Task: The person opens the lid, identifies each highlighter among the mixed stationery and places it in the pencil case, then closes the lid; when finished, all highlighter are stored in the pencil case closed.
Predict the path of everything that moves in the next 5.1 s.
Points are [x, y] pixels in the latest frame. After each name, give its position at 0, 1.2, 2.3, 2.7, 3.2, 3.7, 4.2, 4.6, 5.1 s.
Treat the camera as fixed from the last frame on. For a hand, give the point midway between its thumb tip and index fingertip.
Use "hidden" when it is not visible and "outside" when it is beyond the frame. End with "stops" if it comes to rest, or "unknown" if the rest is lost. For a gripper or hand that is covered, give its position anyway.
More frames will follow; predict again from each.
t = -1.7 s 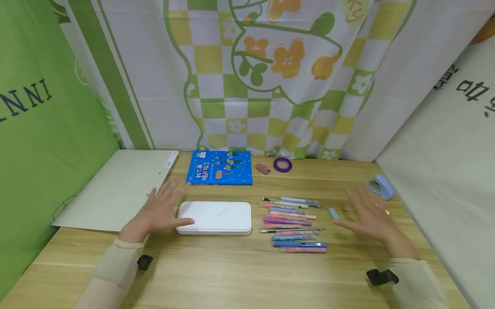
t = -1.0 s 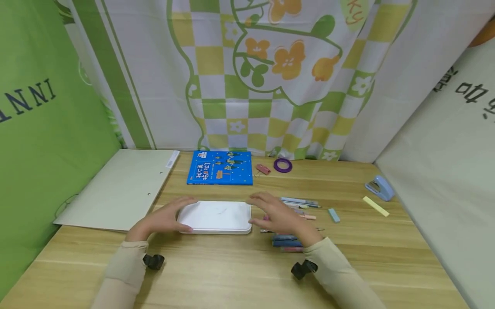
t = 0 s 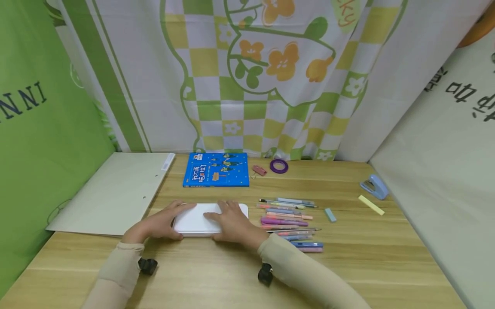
white pencil case: [210, 219] [210, 219] [213, 206] stops
pale blue highlighter: [290, 200] [290, 200] [290, 200] [290, 200] [290, 200] [291, 200] [286, 196] [229, 205] [213, 217]
left hand: [194, 219] [191, 215] [186, 208] stops
right hand: [211, 224] [211, 220] [244, 175] [260, 179] [295, 194] [299, 199] [293, 195] [244, 204] [224, 215]

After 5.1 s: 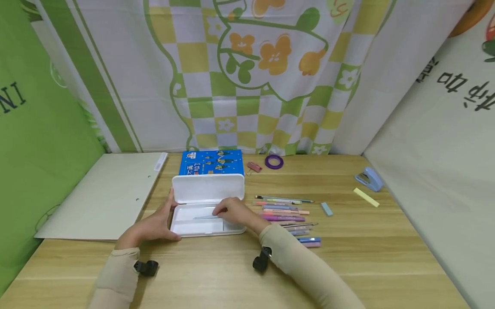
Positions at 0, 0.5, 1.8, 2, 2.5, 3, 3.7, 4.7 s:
yellow highlighter: [282, 201] [282, 201] [280, 199] [278, 199] [275, 196] [221, 204] [211, 213] [216, 214]
right hand: [219, 214] [224, 211] [288, 199] [286, 199] [283, 196] [235, 203] [220, 210] [269, 194]

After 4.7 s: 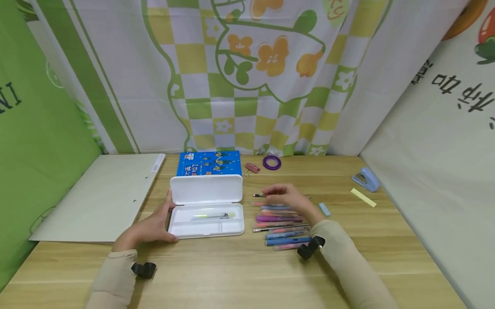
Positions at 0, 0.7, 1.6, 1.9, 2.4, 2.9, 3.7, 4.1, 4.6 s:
orange highlighter: [267, 204] [269, 204] [266, 199] [250, 202] [215, 208] stops
right hand: [268, 195] [279, 202] [275, 199] [259, 201] [226, 206] [223, 209] [260, 198] [285, 203] [286, 205]

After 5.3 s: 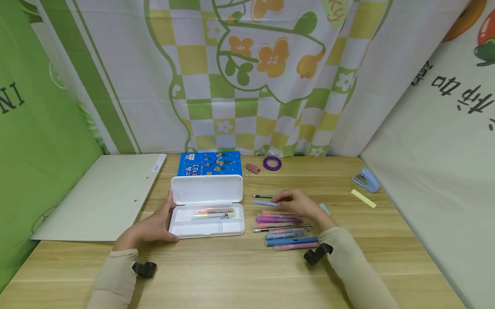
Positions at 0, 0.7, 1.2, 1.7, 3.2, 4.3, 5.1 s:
blue highlighter: [268, 203] [217, 208] [213, 212] stops
long peach highlighter: [282, 213] [282, 213] [282, 213] [282, 213] [282, 212] [218, 207] [207, 217]
right hand: [277, 202] [230, 207] [224, 209] [233, 203] [290, 210] [235, 206] [217, 213]

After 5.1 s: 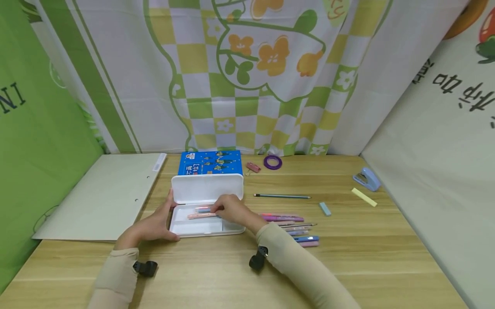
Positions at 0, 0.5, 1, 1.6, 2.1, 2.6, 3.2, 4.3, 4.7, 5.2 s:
orange highlighter: [279, 215] [279, 215] [279, 215] [279, 214] [275, 211] [241, 204] [195, 227] [198, 231] stops
right hand: [217, 212] [238, 202] [279, 204] [285, 212] [284, 209] [254, 204] [208, 224] [219, 219] [258, 208] [279, 220]

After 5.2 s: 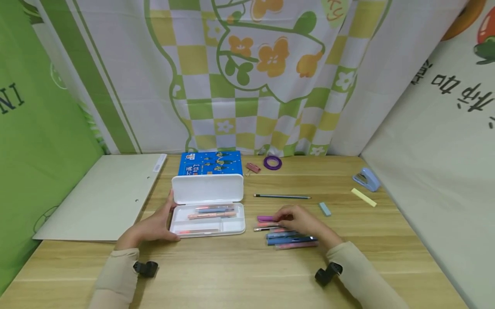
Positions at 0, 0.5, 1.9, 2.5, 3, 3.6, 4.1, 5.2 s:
orange highlighter: [271, 224] [271, 224] [191, 223] [196, 226] stops
orange highlighter: [290, 229] [290, 229] [290, 229] [290, 229] [289, 229] [287, 229] [286, 229] [217, 208]
right hand: [279, 221] [278, 221] [202, 221] [203, 221] [247, 218] [288, 225] [289, 225] [222, 206]

